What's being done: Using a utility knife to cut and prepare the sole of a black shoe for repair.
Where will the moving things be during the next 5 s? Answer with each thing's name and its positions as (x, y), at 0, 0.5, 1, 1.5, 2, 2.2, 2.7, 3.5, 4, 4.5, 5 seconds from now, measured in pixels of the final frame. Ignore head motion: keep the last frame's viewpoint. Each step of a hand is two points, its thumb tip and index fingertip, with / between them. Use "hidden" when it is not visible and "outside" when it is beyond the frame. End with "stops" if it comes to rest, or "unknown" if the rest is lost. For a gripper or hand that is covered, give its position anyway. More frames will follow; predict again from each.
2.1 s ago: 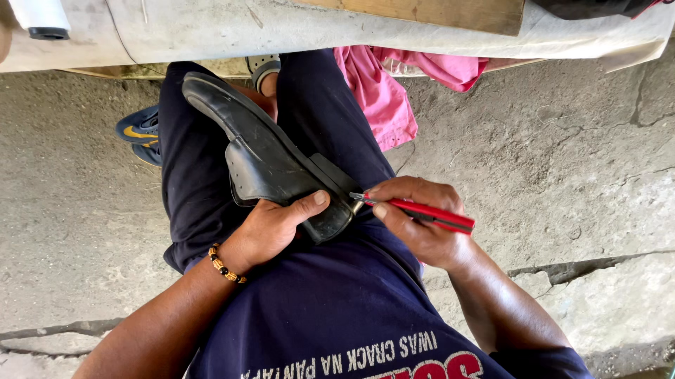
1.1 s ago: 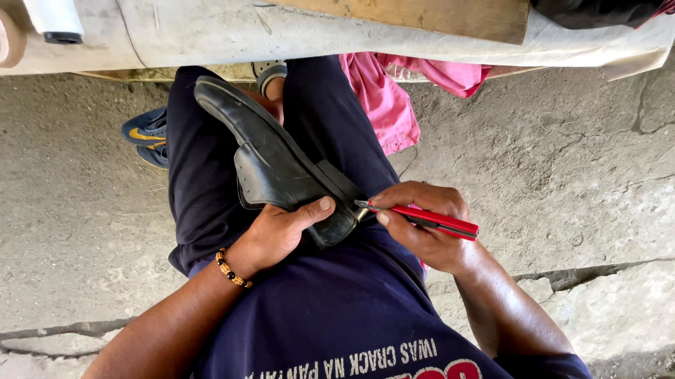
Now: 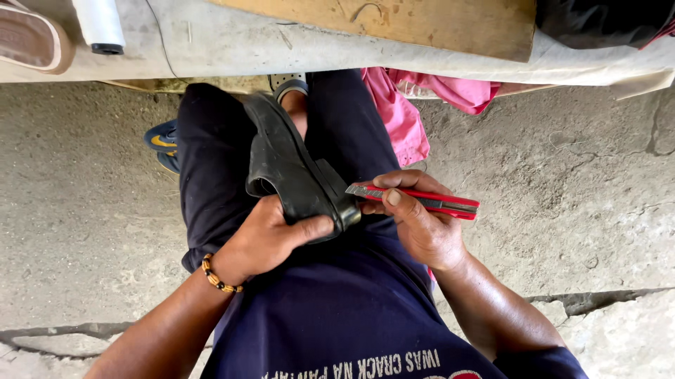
black leather shoe: (293, 171) (309, 182) (306, 180) (305, 179) (308, 181) (309, 184) (308, 182) (318, 173) stops
red utility knife: (416, 200) (409, 198) (402, 194) (404, 192) (408, 209) (409, 219) (407, 239) (402, 170) (398, 190) (402, 202) (403, 209)
left hand: (335, 215)/(333, 204) (337, 198)/(336, 211) (337, 199)/(341, 206) (334, 203)/(343, 203) (339, 206)/(347, 205) (337, 208)/(345, 207) (333, 210)/(342, 204) (317, 163)/(325, 174) (319, 165)/(326, 172) (319, 166)/(322, 173) (316, 165)/(319, 174)
right hand: (386, 192)/(379, 180) (370, 188)/(370, 178) (362, 183)/(361, 174) (364, 182)/(363, 172) (374, 193)/(370, 184) (376, 204)/(373, 194) (375, 220)/(376, 211) (366, 161)/(362, 154) (365, 172)/(364, 159) (370, 183)/(370, 175) (372, 194)/(371, 186)

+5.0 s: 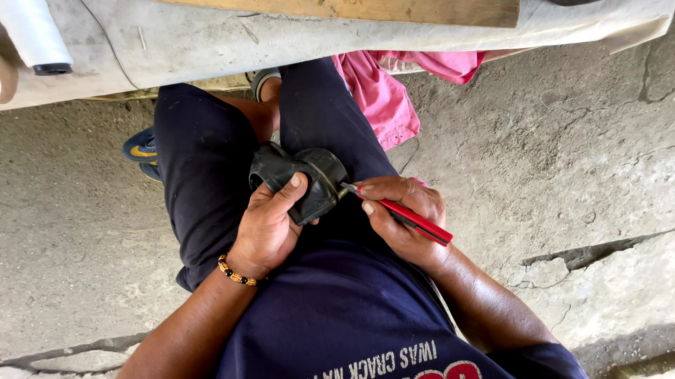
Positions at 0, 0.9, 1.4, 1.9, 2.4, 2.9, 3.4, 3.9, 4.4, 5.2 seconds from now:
black leather shoe: (307, 176) (226, 240) (223, 243) (227, 252) (232, 243) (237, 228) (235, 221) (222, 203) (222, 228) (219, 218)
red utility knife: (400, 213) (389, 205) (400, 233) (357, 281) (351, 273) (360, 269) (364, 264) (363, 244) (371, 241) (348, 246)
left hand: (303, 173)/(308, 181) (270, 188)/(274, 186) (182, 174)/(284, 170) (172, 187)/(297, 185) (205, 171)/(295, 184) (200, 156)/(282, 169) (195, 143)/(282, 161) (152, 112)/(257, 128) (181, 154)/(276, 156) (174, 134)/(263, 141)
right hand: (365, 200)/(364, 192) (366, 209)/(346, 193) (340, 243)/(331, 201) (275, 280)/(263, 256) (270, 272)/(264, 253) (284, 264)/(281, 254) (297, 255)/(286, 245) (298, 250)/(294, 238) (304, 254)/(297, 229) (282, 256)/(275, 239)

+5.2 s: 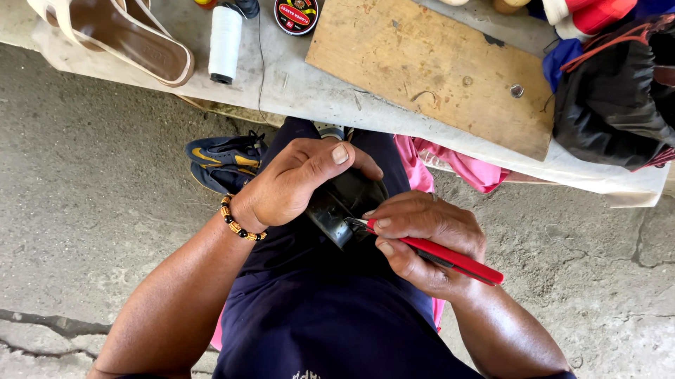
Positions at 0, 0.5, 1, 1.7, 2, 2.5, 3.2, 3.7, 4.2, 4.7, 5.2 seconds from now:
black leather shoe: (344, 205) (345, 202) (346, 204) (389, 248) (385, 247) (383, 242) (384, 238) (374, 228) (363, 208) (359, 216) (357, 215)
red utility knife: (427, 249) (426, 250) (438, 249) (480, 281) (473, 282) (470, 284) (470, 295) (504, 276) (456, 238) (433, 246) (429, 246)
left hand: (355, 146)/(386, 169) (354, 138)/(385, 162) (353, 142)/(382, 161) (409, 190)/(427, 233) (403, 200)/(423, 222) (400, 193)/(419, 220) (398, 191)/(415, 213) (384, 179)/(404, 193) (364, 223)/(347, 195) (364, 226)/(362, 195) (362, 224)/(359, 197)
right hand: (376, 244)/(376, 231) (383, 242)/(381, 231) (398, 247)/(397, 234) (421, 269)/(419, 254) (416, 268)/(413, 256) (421, 269)/(416, 261) (427, 284)/(422, 270) (473, 273)/(472, 253) (444, 224)/(429, 212) (401, 229)/(403, 217) (399, 227)/(399, 218)

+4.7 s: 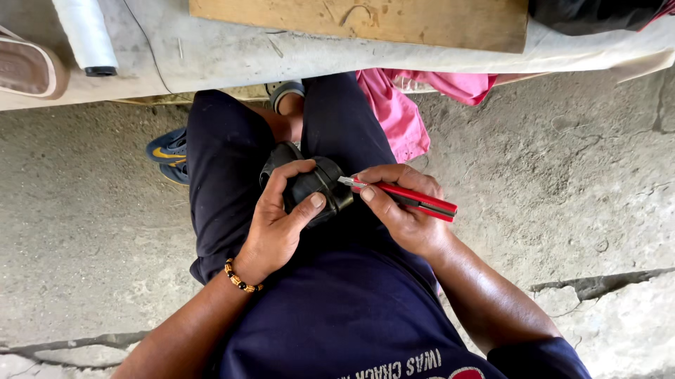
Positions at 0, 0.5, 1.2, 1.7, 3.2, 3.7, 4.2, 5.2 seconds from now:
black leather shoe: (311, 184) (309, 184) (312, 185) (314, 179) (325, 176) (314, 178) stops
red utility knife: (401, 197) (393, 199) (399, 217) (433, 189) (382, 234) (426, 208) (404, 204) (388, 221)
left hand: (319, 195)/(309, 159) (316, 194)/(307, 162) (316, 192)/(310, 166) (314, 165)/(304, 143) (315, 174)/(306, 155) (316, 170)/(295, 150) (310, 182)/(297, 156) (309, 179)/(299, 156)
right hand: (359, 188)/(360, 172) (354, 188)/(353, 177) (363, 207)/(361, 196) (393, 178)/(388, 167) (359, 206)/(355, 195) (402, 185)/(395, 178) (361, 190)/(361, 179) (353, 204)/(353, 192)

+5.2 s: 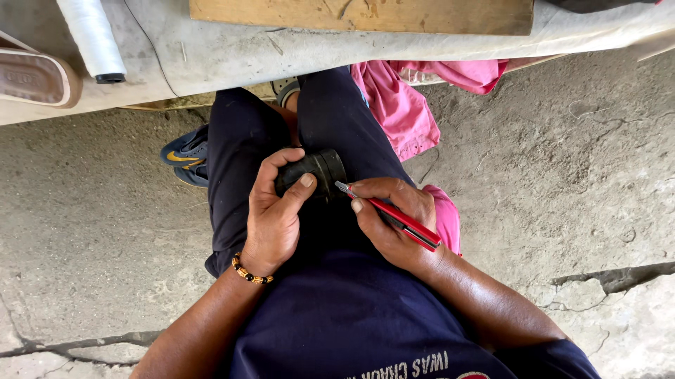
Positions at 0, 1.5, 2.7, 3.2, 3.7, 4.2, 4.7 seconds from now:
black leather shoe: (313, 175) (287, 84) (296, 74) (292, 71) (290, 69) (290, 66) (286, 64)
red utility knife: (390, 215) outside (353, 9) (355, 31) (355, 44) (358, 58) (358, 69)
left hand: (311, 175)/(300, 153) (278, 29)/(279, 35) (303, 39)/(307, 56) (295, 37)/(300, 52) (287, 33)/(292, 45) (280, 26)/(287, 39) (277, 23)/(283, 36)
right hand: (355, 198)/(354, 187) outside (317, 1)/outside (322, 14)/(321, 4) (323, 29)/(322, 16) (326, 44)/(326, 30) (324, 55)/(324, 43)

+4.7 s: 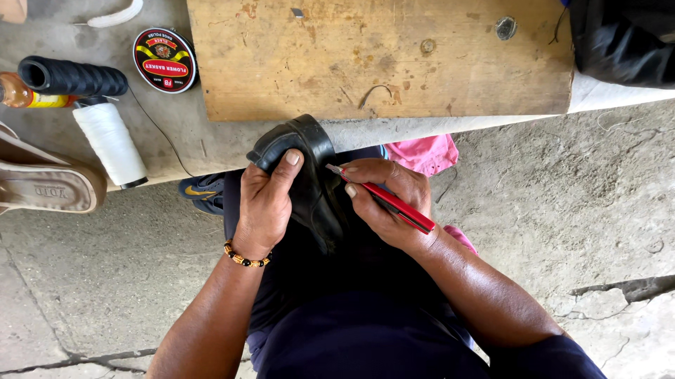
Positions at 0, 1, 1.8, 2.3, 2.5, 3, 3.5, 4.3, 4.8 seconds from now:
black leather shoe: (307, 180) (302, 177) (303, 202) (338, 296) (318, 291) (334, 294) (321, 302) (326, 298) (330, 299)
red utility knife: (384, 199) (384, 214) (453, 222) (450, 242) (427, 248) (407, 330) (380, 350) (392, 360) (411, 359)
left hand: (296, 141)/(302, 150) (289, 136)/(294, 145) (292, 148)/(291, 142) (381, 269)/(366, 249) (292, 301)/(268, 273) (305, 255)/(281, 261) (292, 272)/(277, 275) (295, 267)/(280, 275) (296, 267)/(282, 274)
right hand: (348, 182)/(347, 172) (352, 200)/(350, 191) (420, 201)/(412, 189) (429, 229)/(422, 219) (402, 235)/(396, 222) (371, 327)/(365, 318) (341, 348)/(339, 341) (352, 353)/(350, 349) (372, 352)/(369, 352)

